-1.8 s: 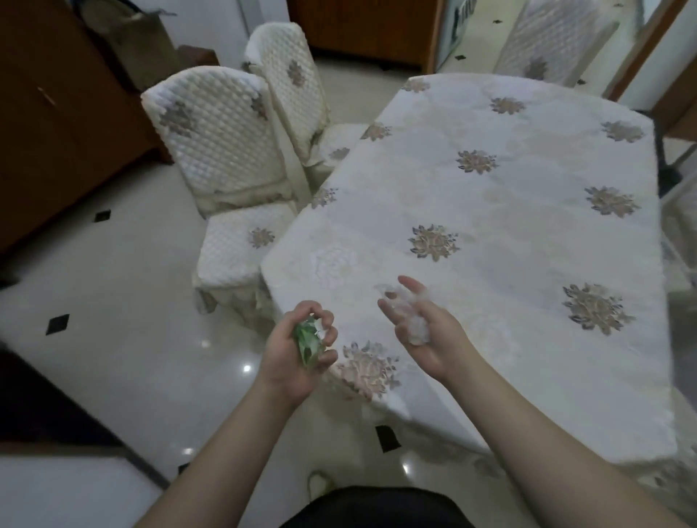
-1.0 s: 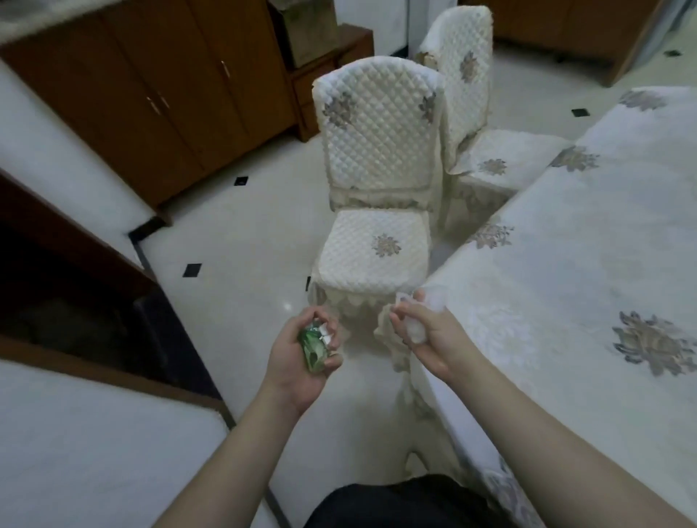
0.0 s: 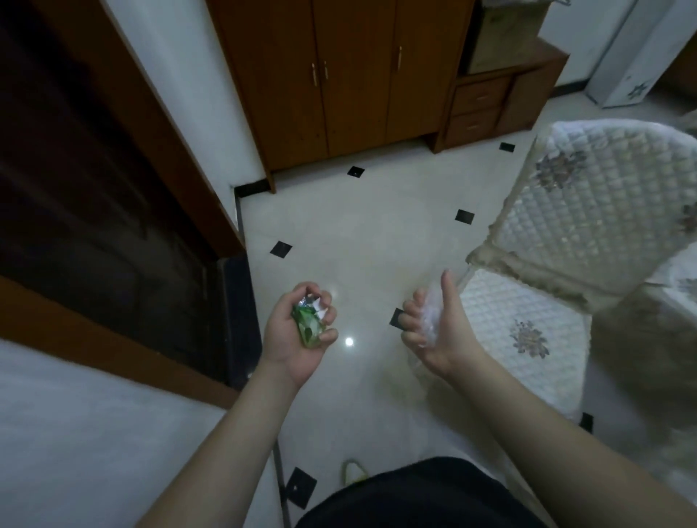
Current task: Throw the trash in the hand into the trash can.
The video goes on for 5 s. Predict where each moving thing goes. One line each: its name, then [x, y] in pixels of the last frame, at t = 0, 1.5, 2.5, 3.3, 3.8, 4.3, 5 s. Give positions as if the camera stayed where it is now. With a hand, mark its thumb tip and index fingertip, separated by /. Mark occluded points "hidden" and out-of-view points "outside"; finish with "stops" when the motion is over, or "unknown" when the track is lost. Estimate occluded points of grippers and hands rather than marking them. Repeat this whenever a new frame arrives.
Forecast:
crumpled green wrapper: [309, 320] [334, 66] [508, 8] outside outside outside outside
crumpled white plastic wrap: [430, 316] [390, 73] [534, 24] [617, 19] outside outside outside
left hand: [312, 292]/[317, 298] [339, 56]/[342, 56] outside/[520, 3] outside outside outside outside
right hand: [441, 271]/[423, 300] [401, 58]/[385, 61] [551, 15]/[536, 11] [625, 14]/[622, 9] outside outside outside

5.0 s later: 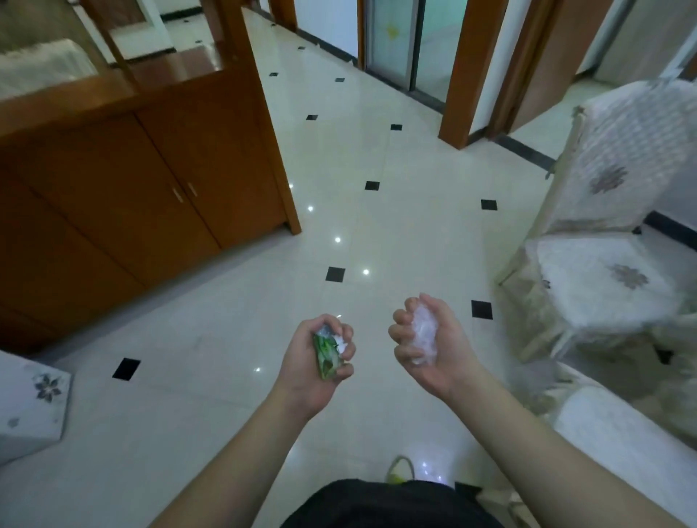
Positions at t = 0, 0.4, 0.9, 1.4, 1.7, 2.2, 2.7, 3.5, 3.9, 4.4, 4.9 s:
crumpled green wrapper: [328, 353] [348, 228] [355, 137] [423, 81] [453, 55] [481, 20] outside outside outside outside outside
crumpled white plastic wrap: [424, 333] [407, 218] [402, 136] [470, 78] [493, 60] [515, 27] [573, 14] outside outside outside outside
left hand: [342, 326]/[339, 333] [352, 209]/[356, 212] [363, 127]/[363, 128] [431, 73]/[431, 74] [460, 49]/[461, 49] [489, 14]/[489, 18] outside outside outside outside outside
right hand: [412, 298]/[409, 309] [399, 191]/[398, 203] [399, 113]/[398, 129] [472, 56]/[468, 72] [496, 39]/[492, 54] [519, 12]/[514, 18] [582, 4]/[577, 2] outside outside outside outside

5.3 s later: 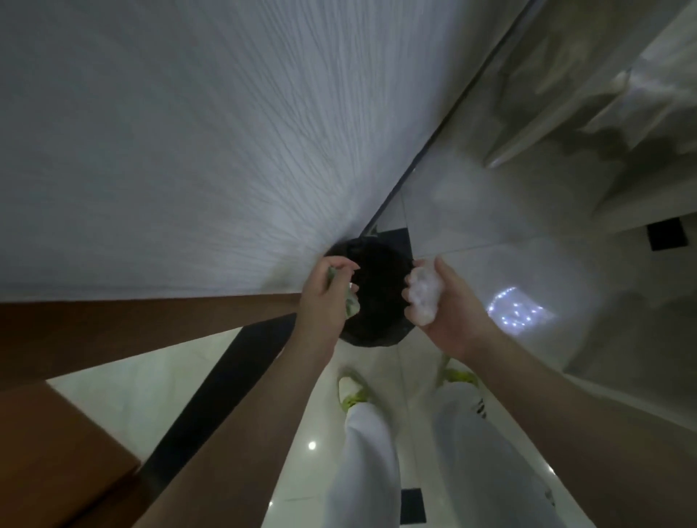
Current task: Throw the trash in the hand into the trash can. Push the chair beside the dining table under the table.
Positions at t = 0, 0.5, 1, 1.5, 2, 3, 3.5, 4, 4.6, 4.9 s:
crumpled green wrapper: [348, 298] [337, 292] [352, 305] [369, 319] [369, 319] hidden hidden hidden hidden hidden
crumpled white plastic wrap: [425, 292] [383, 289] [386, 292] [389, 297] [389, 297] hidden hidden hidden hidden hidden
left hand: [349, 269]/[358, 269] [351, 309]/[345, 282] [362, 311]/[352, 279] [362, 339]/[346, 299] [405, 488]/[342, 345] unknown
right hand: [431, 259]/[409, 265] [377, 305]/[377, 276] [390, 313]/[382, 279] [398, 327]/[394, 280] [524, 427]/[506, 251] unknown

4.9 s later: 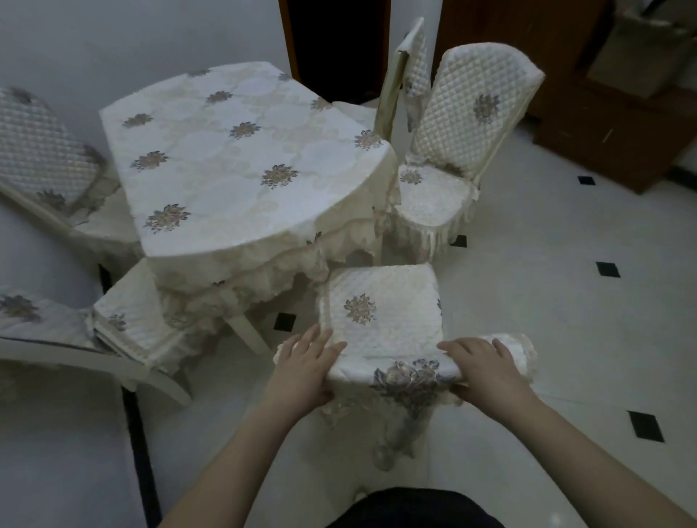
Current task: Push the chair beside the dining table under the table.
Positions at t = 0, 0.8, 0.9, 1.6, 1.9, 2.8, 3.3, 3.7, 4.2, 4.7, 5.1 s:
dining chair with white quilted cover: [394, 359] [396, 365] [394, 364] [394, 374] [394, 376] [370, 360] [362, 340] [368, 327] [371, 330] stops
left hand: [327, 416]/[339, 354] [336, 376]/[340, 365] [337, 377]/[339, 367] [345, 392]/[338, 385] [344, 400]/[341, 396] [343, 414]/[338, 402] [341, 382]/[335, 369] [346, 352]/[339, 343] [352, 359]/[342, 349] [358, 351]/[351, 343] [357, 351]/[350, 343]
right hand: [446, 384]/[438, 342] [462, 367]/[445, 359] [466, 368]/[449, 364] [474, 386]/[456, 379] [478, 398]/[454, 385] [447, 339]/[436, 344] [432, 305]/[413, 300] [440, 286]/[425, 289] [440, 296]/[425, 287] [437, 301]/[428, 286] [439, 297]/[429, 280]

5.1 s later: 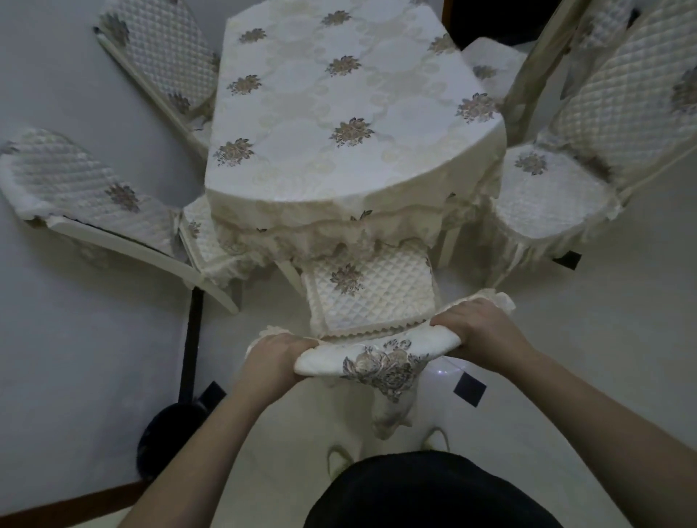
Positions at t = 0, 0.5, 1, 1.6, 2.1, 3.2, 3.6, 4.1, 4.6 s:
dining chair with white quilted cover: [378, 343] [370, 325] [350, 304] [351, 300] [357, 295] [365, 291] [367, 294] [369, 297] [371, 300]
left hand: [316, 371]/[316, 359] [303, 334]/[299, 328] [297, 315]/[293, 299] [300, 307]/[301, 296] [307, 304]/[304, 295] [312, 301]/[311, 293] [312, 305]/[312, 297] [315, 309]/[309, 287] [311, 323]/[286, 283]
right hand: [440, 352]/[435, 329] [418, 330]/[423, 319] [410, 301]/[405, 280] [406, 292]/[402, 272] [415, 284]/[408, 265] [417, 283]/[413, 268] [414, 281]/[410, 266] [413, 282]/[411, 264] [414, 289]/[414, 244]

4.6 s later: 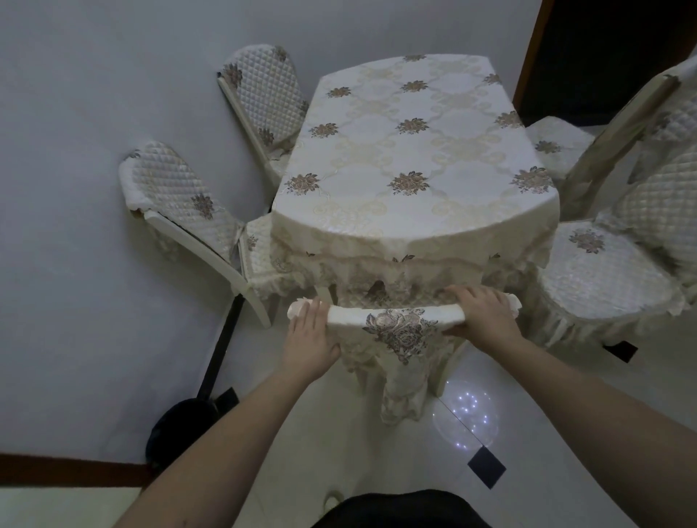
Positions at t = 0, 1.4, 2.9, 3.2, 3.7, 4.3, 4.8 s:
dining chair with white quilted cover: [397, 335] [400, 357] hidden hidden hidden hidden hidden
left hand: [338, 345]/[324, 303] [546, 414]/[545, 368] outside outside outside outside outside
right hand: [441, 336]/[449, 293] outside outside outside outside outside outside

